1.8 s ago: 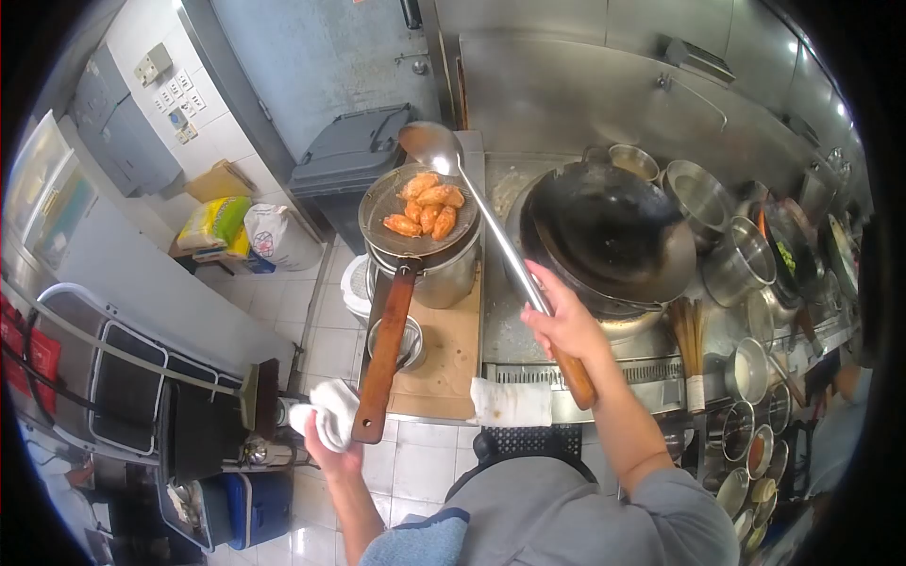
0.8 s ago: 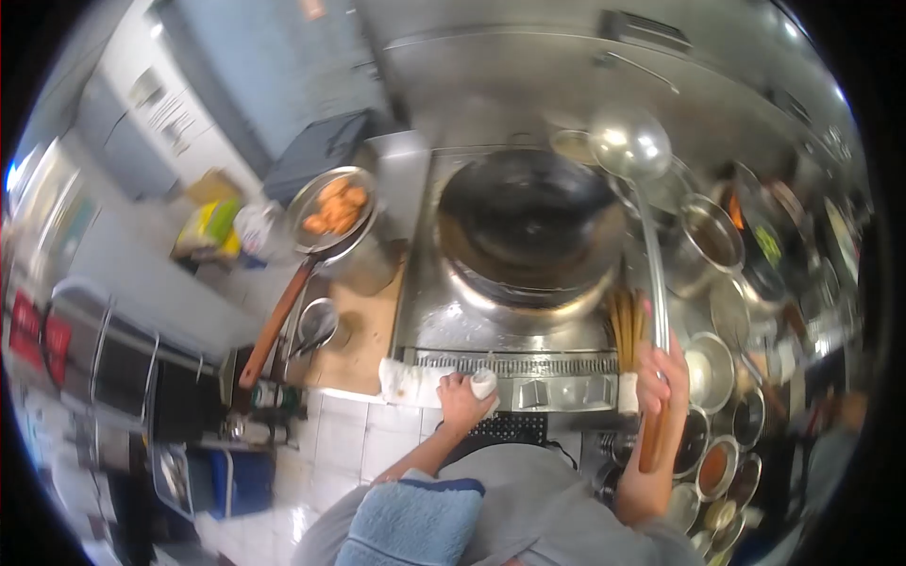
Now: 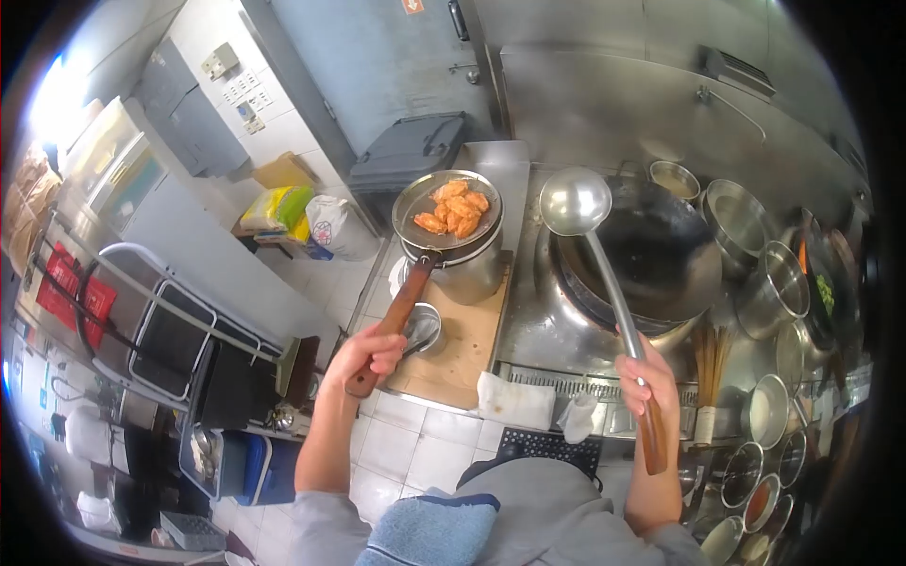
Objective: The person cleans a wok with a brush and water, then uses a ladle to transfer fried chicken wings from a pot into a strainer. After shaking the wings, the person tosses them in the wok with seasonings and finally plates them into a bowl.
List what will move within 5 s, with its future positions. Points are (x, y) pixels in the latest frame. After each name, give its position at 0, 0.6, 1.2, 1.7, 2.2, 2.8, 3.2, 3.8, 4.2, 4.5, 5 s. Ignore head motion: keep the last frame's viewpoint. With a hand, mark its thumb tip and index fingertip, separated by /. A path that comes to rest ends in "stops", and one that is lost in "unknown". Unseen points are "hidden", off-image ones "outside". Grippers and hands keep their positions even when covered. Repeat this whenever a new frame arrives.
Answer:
steel ladle with wooden handle: (614, 297) (509, 281) (531, 265) (683, 288) (694, 315) stops
wire strainer with wooden handle: (432, 250) (404, 197) (402, 207) (440, 244) (447, 247) (441, 258) (416, 210) (456, 241) (532, 341) (522, 375) (522, 374)
fine mesh sieve with metal handle: (453, 252) (437, 203) (435, 211) (453, 242) (459, 247) (459, 247) (453, 225) (736, 204) (794, 279) stops
batch of fried chicken wings: (453, 209) (434, 150) (426, 162) (457, 207) (465, 209) (459, 214) (439, 166) (486, 185) (558, 288) (543, 327) (540, 334)
left hand: (390, 335)/(405, 325) (349, 328)/(364, 296) (352, 326)/(364, 296) (408, 342)/(410, 327) (406, 338)/(400, 340) (412, 312)/(418, 313) (375, 312)/(377, 299) (408, 383)/(407, 361) (481, 483)/(479, 447) (493, 495)/(485, 468) (495, 464)/(489, 452)
right hand: (631, 360)/(623, 329) (499, 310)/(499, 283) (542, 290)/(530, 272) (687, 335)/(691, 295) (700, 364)/(708, 323) (625, 350)/(622, 307) (416, 321)/(416, 310) (738, 338)/(737, 311) (816, 362)/(805, 350) (783, 361)/(771, 347) (693, 364)/(695, 342)

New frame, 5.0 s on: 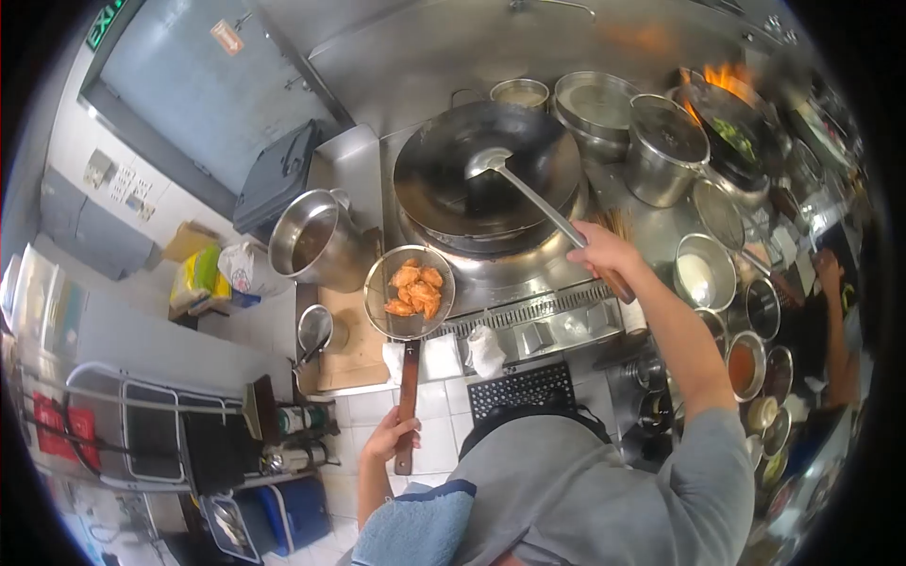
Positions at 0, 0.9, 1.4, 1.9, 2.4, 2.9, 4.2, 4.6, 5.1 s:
steel ladle with wooden handle: (549, 214) (602, 162) (615, 121) (613, 142) (604, 176) (599, 203) (580, 203) (327, 233) (302, 258)
bunched white cloth: (486, 351) (455, 364) (432, 409) (475, 284) (485, 239) (442, 243) (475, 267) (489, 249) (482, 243)
large black wok: (487, 171) (487, 171) (487, 171) (487, 171) (486, 169) (456, 171) (485, 159) (488, 175) (488, 177)
left hand: (419, 423)/(413, 414) (445, 358)/(472, 343) (404, 410)/(431, 378) (470, 265)/(490, 266) (488, 224)/(494, 224) (449, 235)/(450, 233) (486, 271)/(459, 260) (499, 240)/(499, 238) (486, 232)/(496, 230)
right hand: (569, 257)/(565, 236) (597, 201)/(603, 199) (617, 112)/(620, 116) (641, 143)/(614, 146) (620, 226)/(617, 204) (614, 253)/(608, 230) (591, 270)/(599, 233) (337, 269)/(338, 232) (364, 269)/(360, 243)

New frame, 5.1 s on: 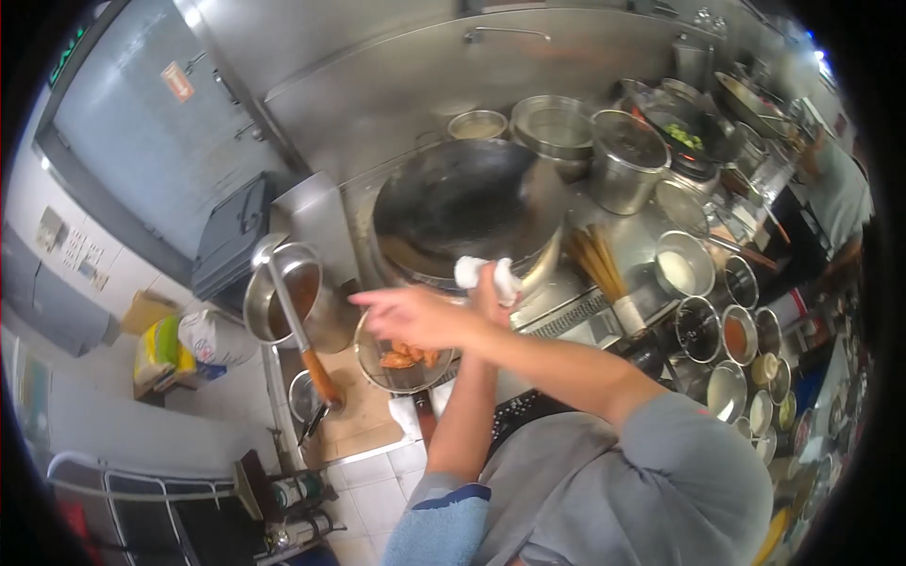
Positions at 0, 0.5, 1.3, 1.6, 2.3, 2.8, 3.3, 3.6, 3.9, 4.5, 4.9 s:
steel ladle with wooden handle: (292, 317) (292, 317) (292, 317) (292, 317) (292, 317) (292, 317) (292, 317) (292, 317) (292, 317) (288, 306) (380, 244)
bunched white cloth: (487, 277) (499, 264) (490, 268) (483, 264) (485, 261) (493, 260) (500, 354) (459, 393) (443, 411) (494, 406) (516, 402)
bamboo wok brush: (603, 276) (603, 268) (499, 104) (449, 241) (497, 134) (494, 158) (544, 129) (596, 265) stops
left hand: (488, 266)/(496, 262) (497, 259)/(502, 256) (492, 260)/(497, 260) (492, 264)/(492, 264) (489, 263)/(490, 264) (488, 262)/(489, 264) (485, 359)/(485, 355) (473, 398)/(463, 384) (474, 413)/(467, 397) (503, 422)/(492, 399) (508, 391)/(477, 370)
right hand: (380, 322)/(367, 294) (622, 315)/(627, 278) (537, 143)/(530, 117) (501, 237)/(475, 217) (535, 165)/(515, 150) (541, 195)/(525, 183) (587, 171)/(579, 136) (618, 298)/(621, 275) (606, 294)/(603, 276) (289, 360)/(298, 359) (475, 340)/(446, 308)

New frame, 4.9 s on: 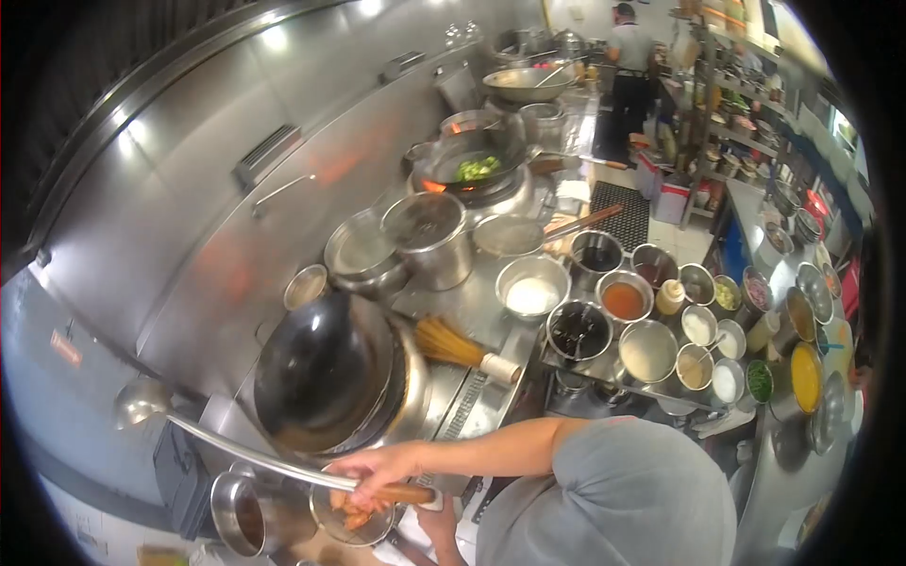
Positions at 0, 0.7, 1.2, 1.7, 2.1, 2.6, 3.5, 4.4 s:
steel ladle with wooden handle: (262, 461) (549, 380) (757, 476) hidden (783, 534) (777, 405) (423, 379) (736, 424)
small steel bowl: hidden hidden hidden hidden hidden (689, 468) (254, 355) (757, 490)
chopped chili and herb seasoning: hidden hidden hidden hidden hidden (677, 469) (335, 376) (335, 376)
left hand: (448, 495)/(416, 494) (459, 488)/(417, 468) (629, 471)/(624, 449) outside (774, 535)/(774, 530) (657, 492)/(658, 480) (271, 384)/(256, 356) (738, 490)/(737, 480)
right hand: (355, 500)/(329, 485) (605, 449)/(607, 441) (736, 541)/(743, 526) unknown

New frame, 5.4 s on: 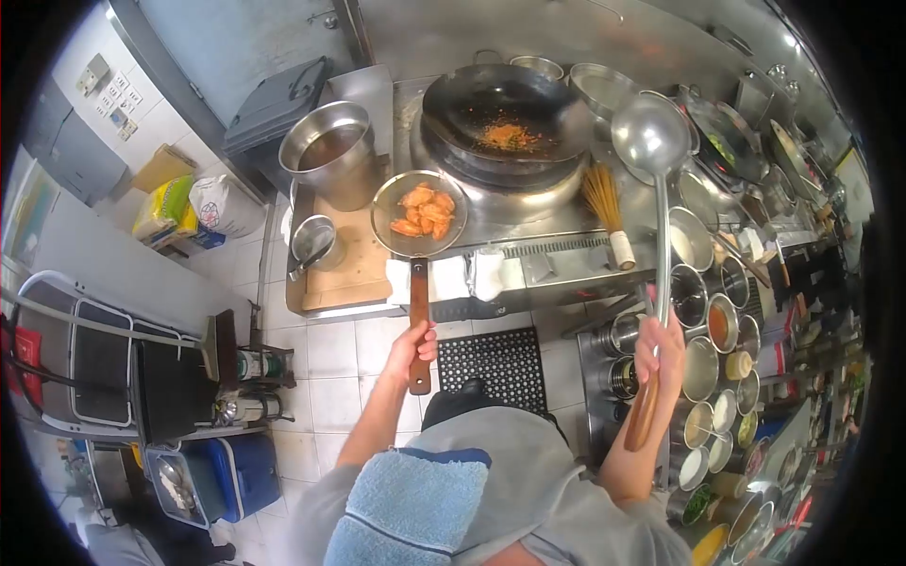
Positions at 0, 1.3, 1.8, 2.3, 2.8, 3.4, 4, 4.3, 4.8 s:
steel ladle with wooden handle: (662, 262) (612, 152) (611, 152) (613, 168) (611, 164) (597, 159) (586, 158) (608, 156) (594, 158)
bunched white cloth: (487, 275) (487, 275) (487, 275) (492, 256) (519, 166) (527, 173) (521, 180) (519, 172) (531, 204)
wire strainer with wooden handle: (419, 252) (407, 229) (424, 238) (431, 234) stops
large black wok: (508, 117) (508, 117) (508, 117) (508, 117) (508, 122) (513, 127) (512, 128) (513, 131) (514, 142)
batch of fried chicken wings: (423, 212) (513, 134) (513, 134) (513, 134) (493, 131) (493, 135) (511, 131) (512, 122) (508, 98)
chopped chili and herb seasoning: (508, 137) (508, 137) (508, 137) (508, 137) hidden hidden (515, 151) (502, 154) (508, 160)
left hand: (421, 322)/(431, 327) (463, 329)/(458, 331) (439, 290)/(410, 280) (497, 248)/(490, 244) (519, 149)/(525, 157) (533, 176)/(533, 173) (530, 181)/(527, 179) (524, 169)/(526, 171) (534, 195)/(534, 193)
right hand: (655, 319)/(654, 290) (623, 191)/(614, 172) (615, 186)/(611, 171) (617, 208)/(614, 196) (649, 215)/(635, 188) (625, 192)/(609, 162) (609, 200)/(602, 167) (640, 205)/(630, 171) (619, 200)/(613, 165)

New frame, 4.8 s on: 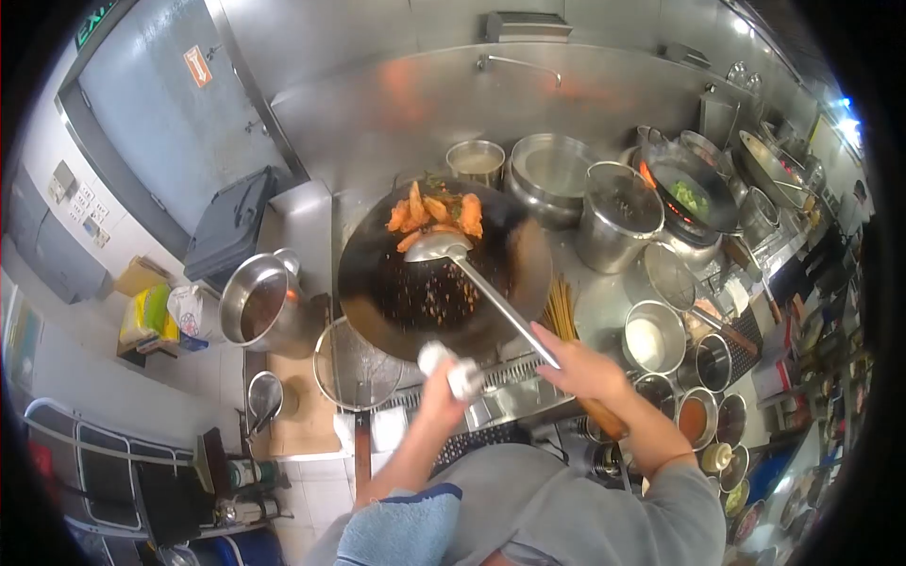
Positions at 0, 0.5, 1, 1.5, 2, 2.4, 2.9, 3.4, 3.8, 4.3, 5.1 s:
steel ladle with wooden handle: (512, 318) (517, 322) (533, 341) (532, 355) (520, 355) (511, 384) (481, 376) (532, 379) (544, 478) outside outside
bunched white cloth: (452, 369) (446, 335) (434, 341) (437, 338) (445, 378) (438, 373) (452, 380) (467, 381) (420, 379) (406, 479) outside
large black wok: (444, 272) (447, 252) (442, 259) (445, 256) (456, 275) (451, 260) (473, 281) (466, 277) (471, 275) (543, 437) outside
batch of fried chicken wings: (435, 216) (443, 243) (425, 268) (435, 256) (416, 255) (403, 270) (438, 303) (478, 303) (526, 327) (594, 562) hidden
chopped chili and herb seasoning: (440, 294) (450, 276) (460, 258) (416, 262) (446, 293) (425, 281) (445, 270) (437, 289) (441, 289) (528, 427) outside
left hand: (454, 359)/(456, 353) (449, 332)/(453, 331) (437, 330)/(440, 327) (437, 329)/(442, 326) (445, 372)/(448, 362) (444, 371)/(447, 359) (458, 375)/(459, 370) (479, 367)/(480, 367) (424, 379)/(432, 376) (408, 483)/(414, 484) outside
right hand: (541, 369)/(538, 321) (545, 362)/(536, 319) (566, 383)/(553, 337) (571, 410)/(565, 362) (533, 413)/(538, 368) (525, 406)/(520, 397) (499, 365)/(469, 373) (555, 396)/(534, 391) (541, 534)/(534, 506) outside outside

